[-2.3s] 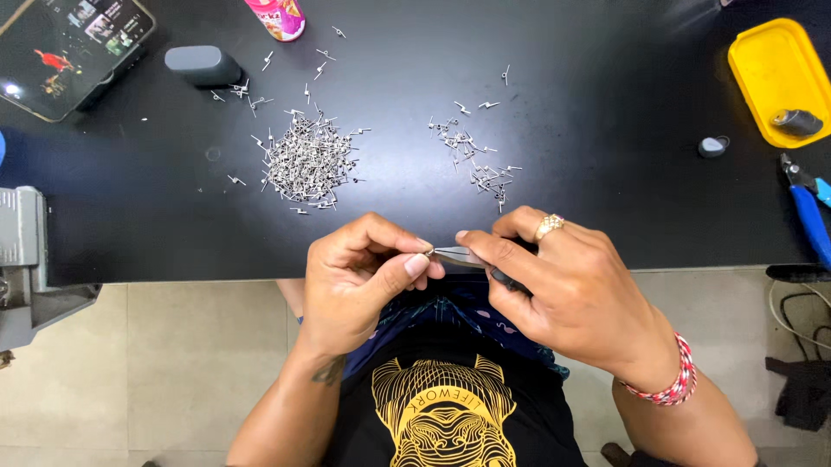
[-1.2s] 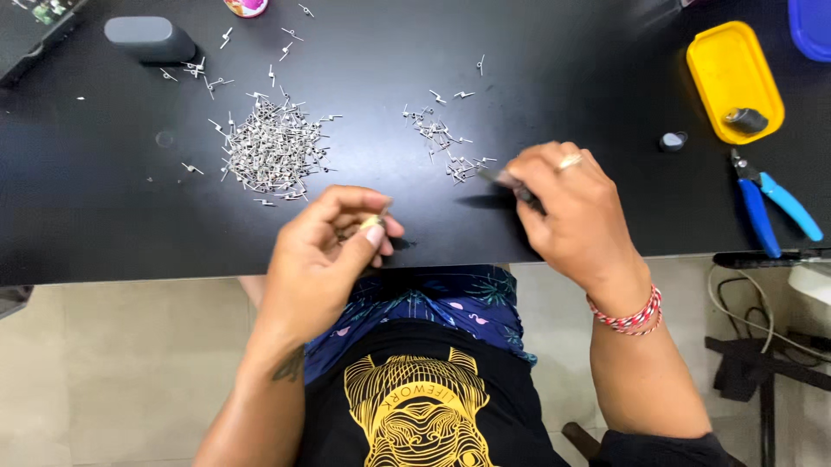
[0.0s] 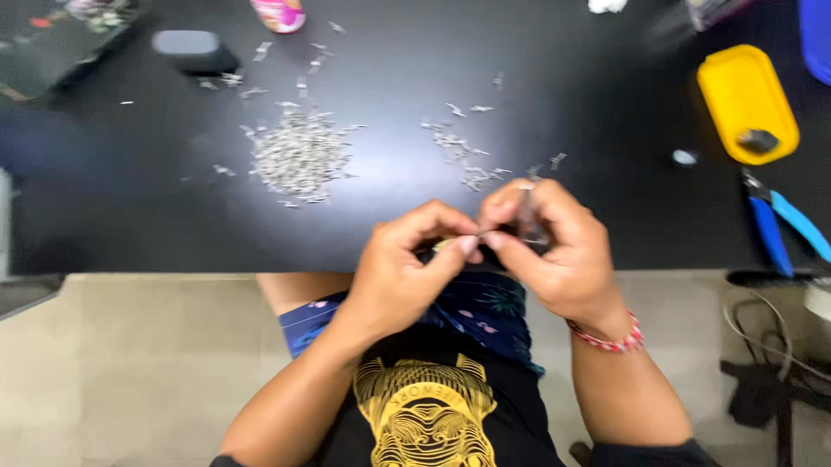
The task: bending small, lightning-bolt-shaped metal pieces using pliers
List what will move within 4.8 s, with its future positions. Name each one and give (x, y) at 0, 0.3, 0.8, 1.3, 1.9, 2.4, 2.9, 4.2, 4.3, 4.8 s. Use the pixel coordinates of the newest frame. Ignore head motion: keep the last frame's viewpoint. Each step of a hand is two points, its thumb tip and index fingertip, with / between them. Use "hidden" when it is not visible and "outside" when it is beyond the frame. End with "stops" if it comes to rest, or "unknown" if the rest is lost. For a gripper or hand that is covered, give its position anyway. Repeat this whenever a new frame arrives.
black-handled needle-nose pliers: (527, 221) (515, 233) (477, 235) (479, 239) (482, 252) (484, 257) (475, 250) (576, 170) (591, 190) (523, 227)
awl with black handle and yellowish collar: (441, 246) (417, 244) (409, 253) (404, 232) (407, 248) (413, 271) hidden (408, 233) (428, 250) (422, 259)
small lightning-bolt metal piece: (479, 236) (437, 210) (431, 215) (428, 214) (435, 227) (432, 238) (425, 244) hidden hidden hidden
small lightning-bolt metal piece: (558, 160) (558, 160) (558, 160) (558, 160) (558, 160) (558, 160) (558, 160) hidden hidden (471, 245)
left hand: (468, 241)/(474, 239) (428, 216)/(431, 213) (422, 222)/(425, 219) (428, 230)/(424, 205) (439, 248)/(424, 229) (421, 245)/(422, 243) (416, 251)/(416, 243) (420, 237)/(427, 218) (458, 243)/(465, 230) (461, 248)/(454, 234)
right hand: (490, 229)/(511, 230) (495, 240)/(489, 217) (484, 241)/(459, 216) (488, 255)/(461, 223) (489, 259)/(461, 237) (486, 262)/(460, 238) (480, 253)/(458, 228) (552, 172)/(555, 172) (527, 202)/(561, 194) (484, 244)/(503, 239)

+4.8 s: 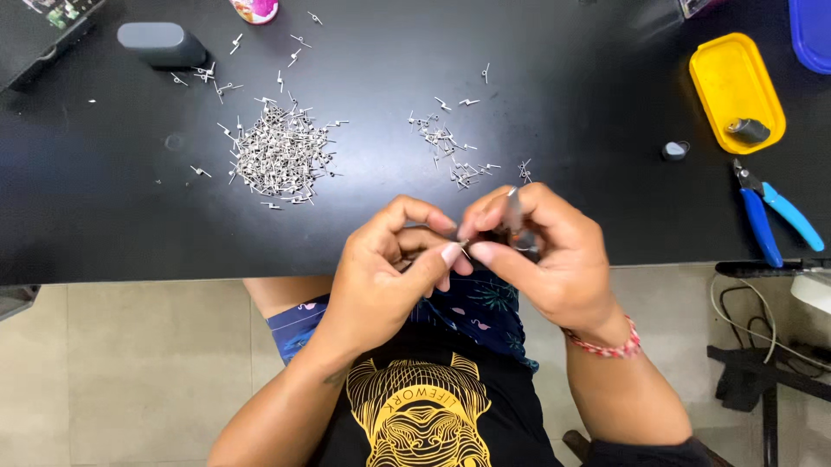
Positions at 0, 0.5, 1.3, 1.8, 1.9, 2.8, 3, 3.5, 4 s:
black-handled needle-nose pliers: (517, 227) (486, 265) (493, 245) (485, 246) (484, 246) (465, 246) (470, 251) (484, 264) (478, 265)
awl with black handle and yellowish collar: (413, 261) hidden hidden hidden hidden hidden hidden (390, 259) hidden
small lightning-bolt metal piece: (464, 245) (435, 235) (430, 230) (438, 228) (437, 227) (421, 216) (424, 220) (431, 242) (431, 242)
left hand: (453, 249)/(445, 235) (426, 238)/(429, 234) (419, 233)/(423, 229) (428, 236)/(434, 233) (427, 235)/(433, 232) (399, 226)/(402, 204) (403, 233)/(412, 215) (414, 259)/(429, 244) (408, 252)/(417, 233)
right hand: (476, 244)/(496, 239) (476, 282)/(447, 271) (503, 250)/(474, 229) (494, 252)/(468, 231) (490, 253)/(468, 231) (476, 262)/(453, 239) (470, 262)/(458, 249) (476, 272)/(458, 257) (471, 273)/(457, 254)

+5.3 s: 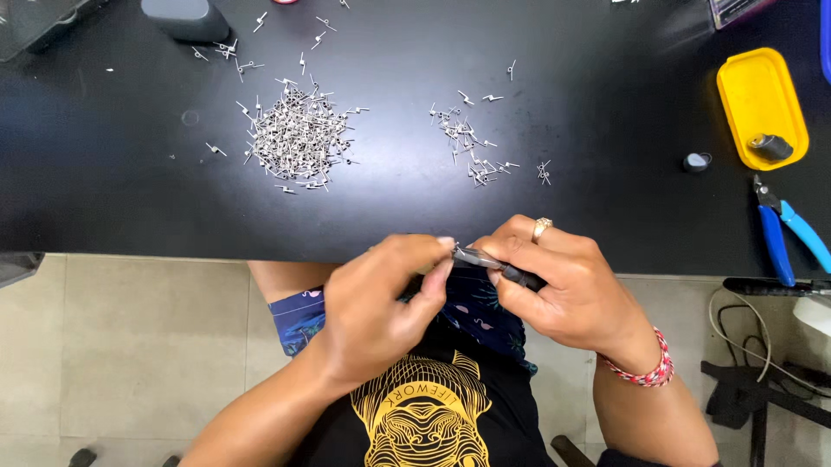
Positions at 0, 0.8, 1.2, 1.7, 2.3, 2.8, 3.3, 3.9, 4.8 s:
black-handled needle-nose pliers: (499, 266) (495, 262) (484, 272) (490, 275) (501, 268) (481, 284) (574, 245) (554, 176) (570, 238)
awl with black handle and yellowish collar: hidden (412, 263) (410, 283) (407, 308) hidden hidden (339, 288) (318, 217) (462, 264)
small lightning-bolt metal piece: (457, 249) (447, 249) (445, 253) (442, 256) (438, 270) (435, 283) hidden hidden hidden
left hand: (442, 265)/(447, 248) (440, 268)/(441, 257) (433, 248)/(433, 264) (436, 275)/(417, 270) (428, 264)/(426, 226) (427, 285)/(421, 280) (342, 290)/(329, 274) (324, 213)/(325, 195) (488, 266)/(489, 239)
right hand: (489, 268)/(473, 257) (503, 267)/(473, 247) (492, 279)/(467, 261) (486, 282)/(469, 259) (511, 271)/(483, 245) (487, 285)/(470, 258) (554, 245)/(568, 241) (565, 186)/(553, 174) (519, 258)/(542, 246)

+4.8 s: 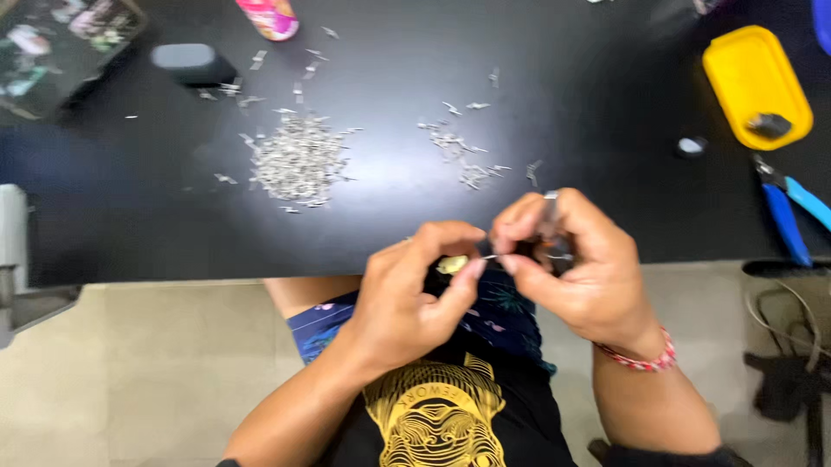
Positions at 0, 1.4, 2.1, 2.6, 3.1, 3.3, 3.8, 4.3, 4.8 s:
black-handled needle-nose pliers: (551, 231) (509, 254) (494, 251) (486, 257) (489, 264) (490, 261) (493, 261) (475, 288) (572, 183)
awl with black handle and yellowish collar: (452, 265) (417, 270) (418, 245) (394, 256) (418, 298) (421, 294) (359, 264) (299, 236) (241, 208)
small lightning-bolt metal piece: (491, 257) (438, 229) (443, 226) (440, 239) (442, 247) (444, 247) (432, 255) (430, 289) hidden
left hand: (477, 264)/(474, 238) (426, 235)/(430, 231) (442, 246)/(446, 223) (430, 236)/(431, 239) (440, 263)/(421, 265) (438, 264)/(433, 257) (428, 264)/(427, 258) (422, 289)/(420, 286) (217, 159)/(231, 178)
right hand: (505, 254)/(524, 241) (500, 262)/(483, 245) (502, 266)/(476, 236) (497, 272)/(467, 246) (495, 270)/(471, 248) (496, 268)/(472, 247) (503, 263)/(478, 238) (486, 285)/(465, 261) (570, 188)/(567, 183)

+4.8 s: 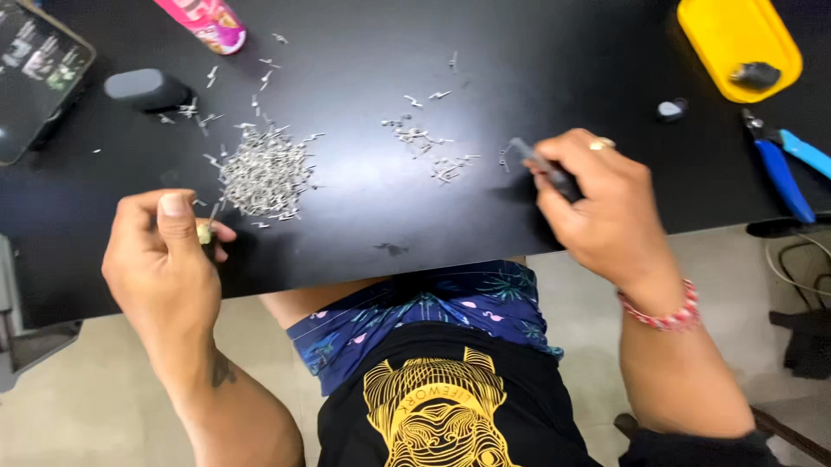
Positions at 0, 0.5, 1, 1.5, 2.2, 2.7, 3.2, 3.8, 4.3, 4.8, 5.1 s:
black-handled needle-nose pliers: (543, 166) (500, 156) (476, 153) (490, 197) (453, 234) (456, 241) (457, 250) (472, 242) (507, 156) (473, 224) (463, 234)
awl with black handle and yellowish collar: (204, 232) (403, 243) (403, 245) (397, 259) (380, 273) (377, 245) (377, 258) (363, 278) (254, 243) (383, 269) (381, 270)
small lightning-bolt metal piece: hidden hidden hidden (437, 229) (402, 222) (402, 222) (405, 233) (374, 242) hidden hidden hidden
small lightning-bolt metal piece: (504, 157) (504, 157) (504, 157) (504, 157) (504, 157) (504, 157) (504, 157) (504, 157) (465, 199) (426, 241) (420, 244)
left hand: (169, 188)/(192, 202) (410, 245)/(421, 226) (421, 237)/(433, 219) (427, 238)/(433, 229) (392, 232)/(394, 227) (406, 240)/(392, 222) (408, 253)/(394, 235) (364, 251)/(369, 244) (249, 220)/(224, 175) (418, 250)/(422, 246) (416, 253)/(412, 240)
right hand: (542, 172)/(537, 167) (508, 176)/(495, 152) (493, 165)/(477, 153) (451, 217)/(465, 197) (464, 237)/(433, 216) (475, 253)/(441, 227) (472, 259)/(437, 234) (483, 249)/(457, 232) (524, 162)/(504, 152) (432, 232)/(450, 232) (422, 250)/(429, 240)

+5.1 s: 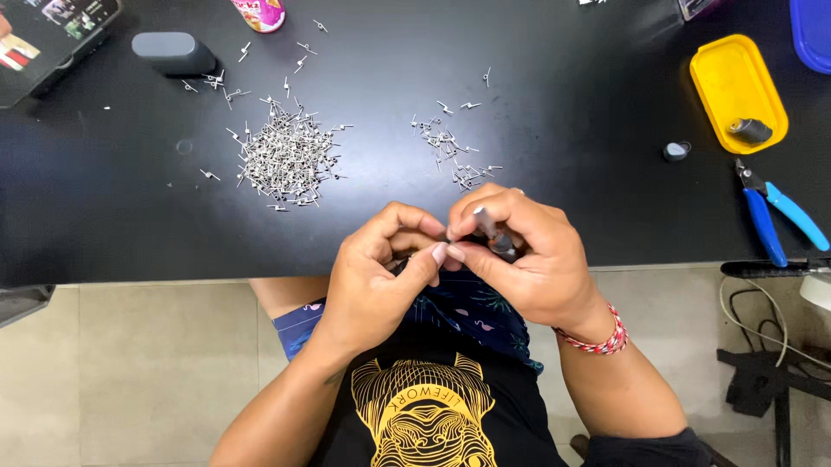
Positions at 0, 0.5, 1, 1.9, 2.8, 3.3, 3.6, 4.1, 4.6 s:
black-handled needle-nose pliers: (496, 235) (482, 237) (472, 240) (467, 255) (460, 254) (487, 247) (539, 184) (492, 164) (491, 234)
awl with black handle and yellowish collar: (405, 262) (391, 260) (401, 242) (385, 269) hidden hidden (243, 217) (401, 236) (410, 259)
small lightning-bolt metal piece: (447, 241) (414, 218) (420, 219) (416, 235) (412, 250) hidden hidden hidden hidden
left hand: (442, 249)/(438, 236) (402, 225)/(406, 222) (418, 240)/(430, 208) (412, 249)/(408, 239) (403, 259)/(403, 251) (372, 263)/(365, 260) (215, 164)/(238, 174) (415, 238)/(426, 218) (444, 248)/(442, 243)
right hand: (452, 246)/(463, 237) (479, 245)/(460, 226) (476, 249)/(455, 229) (475, 261)/(448, 243) (464, 260)/(444, 234) (492, 253)/(474, 235) (538, 185)/(532, 177) (514, 175)/(497, 165) (458, 242)/(461, 239)

